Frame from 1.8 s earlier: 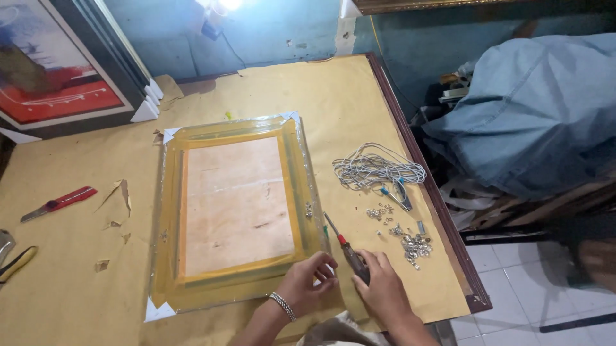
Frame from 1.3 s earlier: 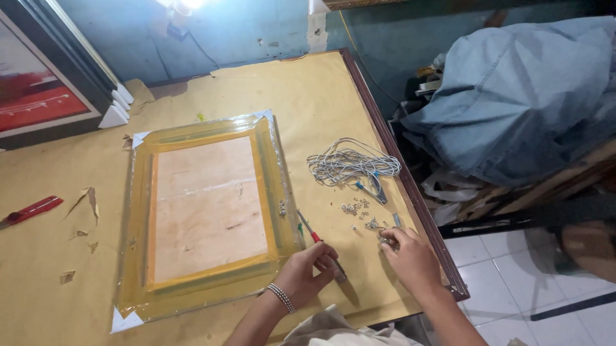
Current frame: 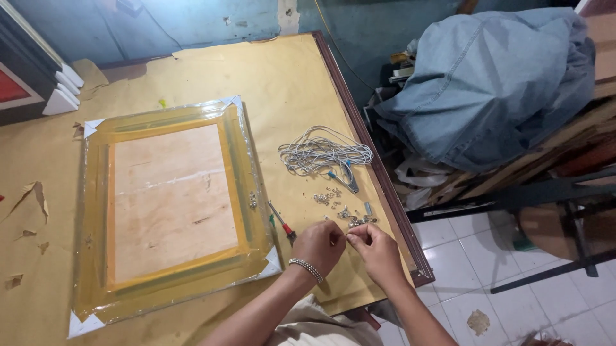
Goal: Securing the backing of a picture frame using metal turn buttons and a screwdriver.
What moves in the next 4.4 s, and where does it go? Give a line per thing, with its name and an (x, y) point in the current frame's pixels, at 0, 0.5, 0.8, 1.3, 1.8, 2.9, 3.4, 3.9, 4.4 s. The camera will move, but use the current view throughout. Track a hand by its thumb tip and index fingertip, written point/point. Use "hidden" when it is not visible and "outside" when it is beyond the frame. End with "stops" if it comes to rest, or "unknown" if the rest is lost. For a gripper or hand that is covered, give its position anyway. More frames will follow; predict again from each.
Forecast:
small metal turn button: (346, 235) (335, 237) (327, 232) (327, 226) (328, 224) (327, 223) (329, 223) (311, 224) (308, 223)
left hand: (342, 240)/(339, 240) (330, 241)/(327, 239) (326, 238)/(325, 232) (322, 229)/(325, 219) (325, 224)/(327, 221) (325, 225)/(323, 224) (328, 229)/(326, 227) (309, 229)/(307, 227) (304, 227)/(302, 226)
right hand: (349, 238)/(348, 233) (355, 223)/(361, 217) (354, 224)/(358, 218) (353, 222)/(356, 221) (340, 224)/(340, 220) (331, 227)/(333, 212) (333, 225)/(353, 229) (351, 206)/(351, 201) (333, 192)/(332, 191)

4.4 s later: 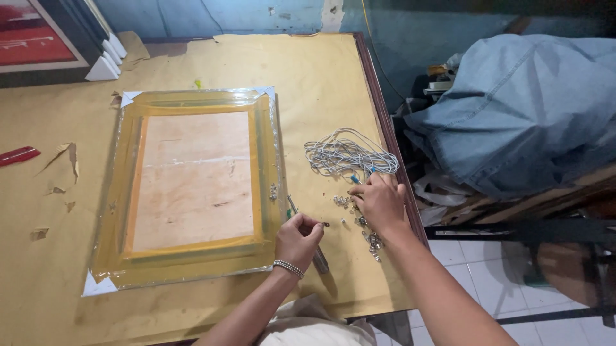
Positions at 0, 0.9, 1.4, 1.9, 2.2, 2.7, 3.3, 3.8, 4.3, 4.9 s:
small metal turn button: (325, 224) (328, 220) (329, 217) (325, 211) (333, 212) (337, 216) (339, 222) stops
left hand: (321, 228)/(319, 227) (324, 224)/(322, 223) (324, 221)/(322, 220) (321, 216)/(321, 213) (327, 217)/(327, 213) (331, 219)/(330, 216) (335, 226)/(333, 225) stops
right hand: (354, 197)/(353, 196) (348, 189)/(351, 191) (350, 190)/(355, 189) (337, 210)/(341, 206) (338, 213)/(342, 203) (342, 218)/(343, 208) (342, 227)/(342, 216) (348, 228)/(351, 219) (347, 231)/(344, 216) (348, 232)/(345, 216)

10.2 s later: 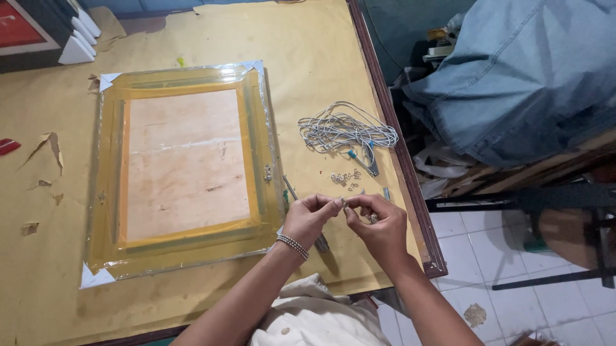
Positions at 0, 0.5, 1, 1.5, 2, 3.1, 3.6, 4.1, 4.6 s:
small metal turn button: (344, 203) (339, 204) (341, 200) (346, 198) (344, 199) (348, 199) (348, 190) (350, 194) (350, 199)
left hand: (340, 204)/(338, 205) (338, 203)/(337, 204) (339, 200)/(337, 200) (340, 197)/(337, 198) (341, 198)/(341, 200) (345, 197)/(343, 195) (345, 187)/(343, 186) (348, 197)/(345, 193) (346, 202)/(346, 197)
right hand: (346, 210)/(348, 203) (341, 208)/(341, 203) (342, 207)/(344, 199) (347, 208)/(346, 194) (349, 206)/(351, 196) (354, 201)/(372, 199) (347, 197)/(364, 185) (354, 196)/(366, 188) (356, 201)/(356, 182)

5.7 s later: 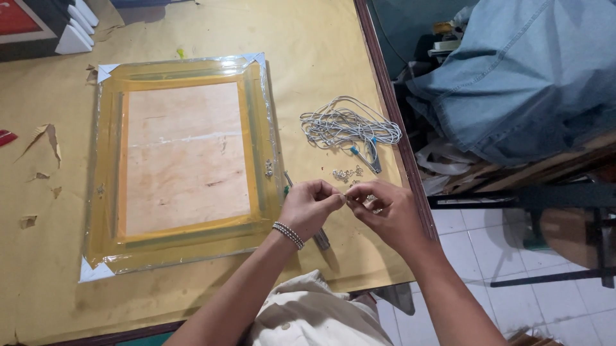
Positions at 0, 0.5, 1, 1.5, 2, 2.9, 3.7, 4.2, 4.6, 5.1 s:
small metal turn button: (345, 197) (352, 193) (330, 187) (323, 188) (304, 185) (312, 182) (317, 190) (315, 192) (316, 194) (317, 197)
left hand: (342, 200)/(341, 197) (348, 194)/(347, 196) (328, 193)/(324, 194) (320, 194)/(317, 192) (302, 190)/(299, 187) (307, 188)/(305, 185) (316, 195)/(314, 193) (312, 197)/(314, 197) (316, 199)/(315, 196) (317, 200)/(316, 197)
right hand: (349, 204)/(349, 195) (350, 198)/(353, 186) (379, 177)/(379, 187) (355, 178)/(358, 179) (352, 179)/(360, 183) (320, 186)/(321, 173) (322, 193)/(320, 182) (318, 198)/(315, 183) (315, 200)/(313, 183) (311, 204)/(312, 189)

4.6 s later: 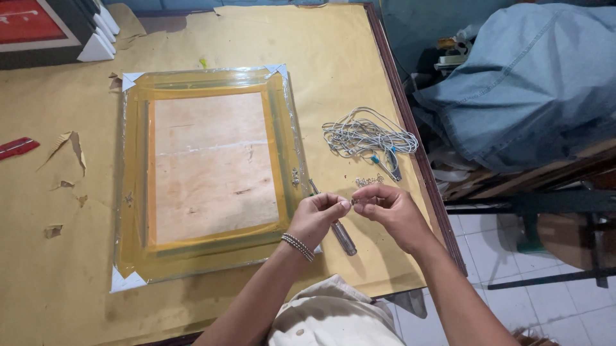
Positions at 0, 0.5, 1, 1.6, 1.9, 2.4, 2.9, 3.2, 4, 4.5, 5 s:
small metal turn button: (352, 202) (355, 205) (352, 211) (344, 204) (342, 205) (342, 200) (341, 201) (341, 200) (340, 193) (341, 194) (344, 195)
left hand: (349, 206)/(348, 204) (351, 208)/(350, 205) (349, 214)/(345, 212) (340, 208)/(337, 207) (338, 209)/(336, 207) (338, 205)/(336, 204) (337, 205)/(336, 203) (338, 204)/(336, 203) (338, 197)/(335, 195) stops
right hand: (355, 208)/(352, 192) (354, 212)/(353, 198) (358, 213)/(358, 205) (388, 177)/(385, 173) (382, 175)/(382, 177) (381, 179)/(387, 180) (382, 177)/(386, 180) (380, 182)/(384, 183) (353, 196)/(349, 187) stops

